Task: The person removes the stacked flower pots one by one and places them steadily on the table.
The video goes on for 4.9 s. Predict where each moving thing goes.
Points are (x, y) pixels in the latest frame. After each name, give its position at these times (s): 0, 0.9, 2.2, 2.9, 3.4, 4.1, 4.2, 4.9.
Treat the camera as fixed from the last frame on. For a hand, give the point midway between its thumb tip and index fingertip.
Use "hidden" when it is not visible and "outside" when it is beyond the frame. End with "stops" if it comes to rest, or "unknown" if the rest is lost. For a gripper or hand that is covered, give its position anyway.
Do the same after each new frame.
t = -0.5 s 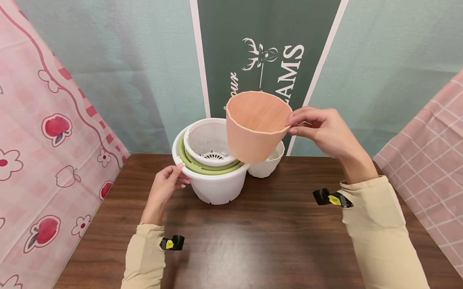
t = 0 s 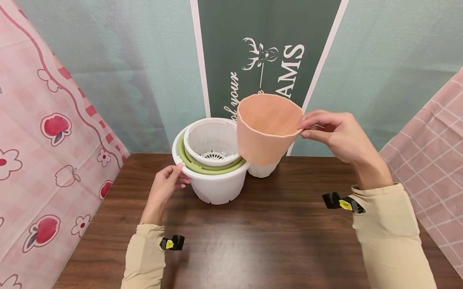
peach flower pot: (268, 129) (287, 140) (282, 173) (276, 186) (272, 189) (267, 190) stops
right hand: (307, 130) (328, 142) (318, 178) (309, 191) (302, 196) (297, 198) stops

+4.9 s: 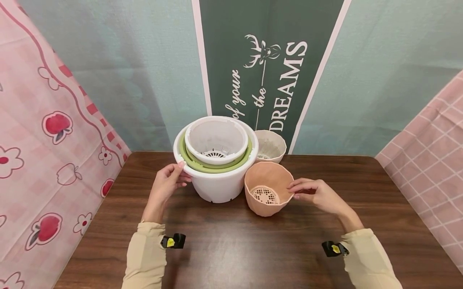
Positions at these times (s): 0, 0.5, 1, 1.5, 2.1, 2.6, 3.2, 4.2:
right hand: (298, 197) (300, 190) (298, 184) (290, 178) (280, 173) (275, 162) (267, 151) (257, 147)

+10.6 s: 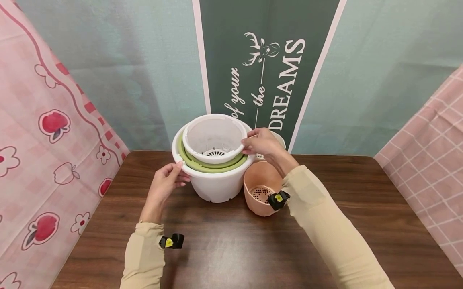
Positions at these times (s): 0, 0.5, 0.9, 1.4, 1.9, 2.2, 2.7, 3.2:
medium white flower pot: (215, 140) (215, 139) (215, 137) (215, 136) (215, 135) (215, 133) (214, 131) (214, 127)
right hand: (248, 139) (246, 139) (248, 137) (248, 136) (249, 134) (248, 132) (248, 128) (250, 124)

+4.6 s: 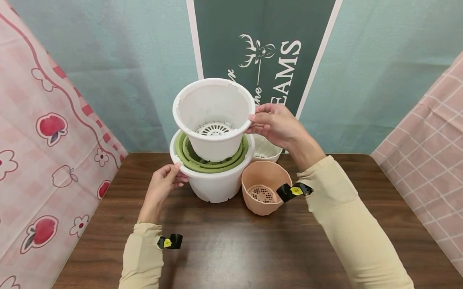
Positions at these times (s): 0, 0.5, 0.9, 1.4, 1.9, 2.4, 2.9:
medium white flower pot: (214, 120) (219, 117) (224, 116) (232, 112) (243, 110) (253, 106) (263, 105)
right hand: (255, 114) (259, 112) (264, 111) (272, 109) (283, 106) (292, 103) (303, 102)

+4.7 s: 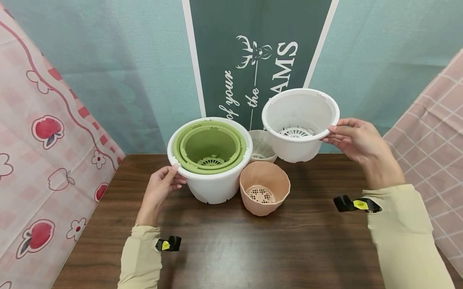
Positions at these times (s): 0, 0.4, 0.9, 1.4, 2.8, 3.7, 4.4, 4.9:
medium white flower pot: (300, 125) (306, 127) (311, 132) (312, 139) (311, 157) (309, 161) (308, 159) (307, 158)
right hand: (338, 125) (344, 127) (347, 132) (349, 139) (342, 160) (339, 165) stops

